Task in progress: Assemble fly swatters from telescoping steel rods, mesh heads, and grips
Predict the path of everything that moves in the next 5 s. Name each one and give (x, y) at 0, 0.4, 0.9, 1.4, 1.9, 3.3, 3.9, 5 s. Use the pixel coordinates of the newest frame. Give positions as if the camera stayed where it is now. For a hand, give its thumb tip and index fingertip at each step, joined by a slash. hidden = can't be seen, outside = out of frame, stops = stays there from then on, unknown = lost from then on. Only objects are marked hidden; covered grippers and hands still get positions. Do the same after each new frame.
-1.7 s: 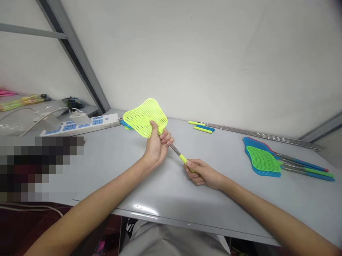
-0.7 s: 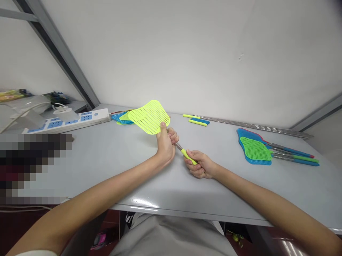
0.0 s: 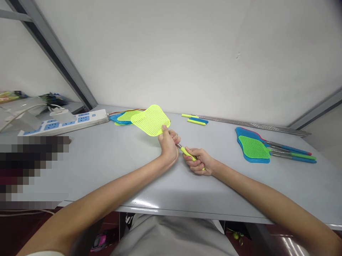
left hand: (164, 123)/(169, 137) (163, 124)/(169, 135) (162, 125)/(168, 130) (165, 125)/(176, 127) (168, 126)/(179, 131) (177, 132)/(178, 146) (174, 130)/(176, 134) (173, 131)/(170, 141)
right hand: (186, 148)/(191, 159) (186, 148)/(191, 158) (185, 149)/(188, 159) (186, 147)/(187, 156) (186, 148)/(186, 158) (187, 146)/(186, 157) (186, 147)/(184, 157) (185, 150)/(190, 162)

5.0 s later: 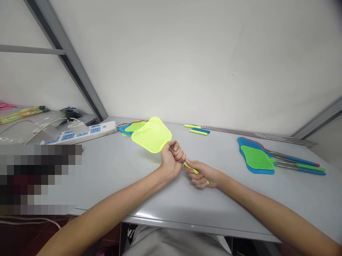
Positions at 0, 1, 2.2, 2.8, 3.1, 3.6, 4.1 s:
neon yellow fly swatter: (157, 139) (159, 134) (163, 130) (171, 125) (175, 126) (177, 129) (180, 138)
left hand: (176, 142)/(173, 151) (171, 137)/(182, 143) (177, 135)/(187, 140) (166, 127)/(170, 125) (156, 122)/(161, 120) (159, 128)/(159, 119) (173, 138)/(168, 137)
right hand: (187, 160)/(192, 172) (189, 159)/(191, 171) (192, 155)/(189, 167) (204, 146)/(198, 150) (209, 142)/(203, 144) (217, 138)/(212, 137) (217, 139)/(216, 138)

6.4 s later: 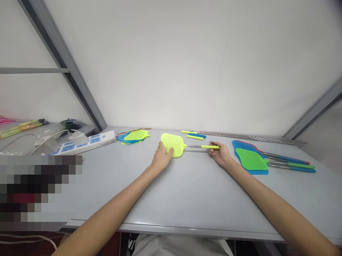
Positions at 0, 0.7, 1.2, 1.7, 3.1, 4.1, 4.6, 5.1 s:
neon yellow fly swatter: (178, 146) (194, 150) (198, 148) (224, 141) (271, 154) (267, 158) stops
left hand: (173, 147)/(167, 145) (181, 154)/(180, 158) (187, 158)/(186, 160) (189, 161)/(191, 159) (189, 162)/(191, 160) (188, 162)/(190, 160) (190, 164)/(192, 160) (190, 165)/(192, 160)
right hand: (213, 143)/(212, 142) (214, 141)/(213, 141) (217, 139)/(216, 137) (240, 133)/(241, 135) (299, 154)/(331, 150) (284, 148)/(297, 141) (233, 132)/(229, 130) (216, 133)/(216, 133)

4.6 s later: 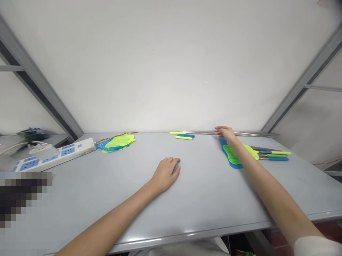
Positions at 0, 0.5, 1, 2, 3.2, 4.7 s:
telescoping steel rod: hidden hidden hidden (232, 136) (222, 135) (218, 151)
right hand: (219, 130)/(215, 128) (204, 132)/(204, 132) (204, 136)/(205, 135) (205, 134)/(206, 136) (197, 139)/(197, 143) (192, 164)/(189, 173)

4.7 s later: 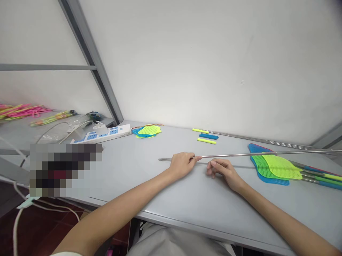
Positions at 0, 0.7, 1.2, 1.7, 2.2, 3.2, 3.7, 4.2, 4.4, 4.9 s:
telescoping steel rod: (246, 154) (249, 164) (249, 163) (251, 164) (252, 164) (253, 165) (257, 165) stops
left hand: (200, 156)/(192, 165) (201, 160)/(193, 166) (200, 161)/(195, 166) (200, 162)/(198, 165) (201, 160)/(196, 164) (197, 153)/(184, 158) (200, 159)/(185, 164) (201, 157)/(186, 166) stops
right hand: (213, 162)/(209, 169) (220, 155)/(225, 169) (220, 155)/(224, 169) (220, 155)/(223, 169) (219, 155)/(223, 168) (219, 154)/(220, 164) stops

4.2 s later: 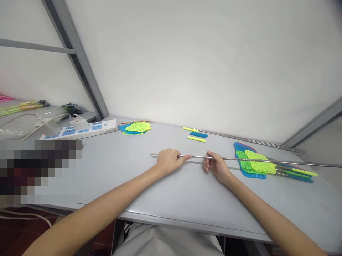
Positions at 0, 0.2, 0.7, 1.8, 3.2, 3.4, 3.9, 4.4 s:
telescoping steel rod: (241, 159) (241, 160) (241, 160) (240, 166) (241, 162) stops

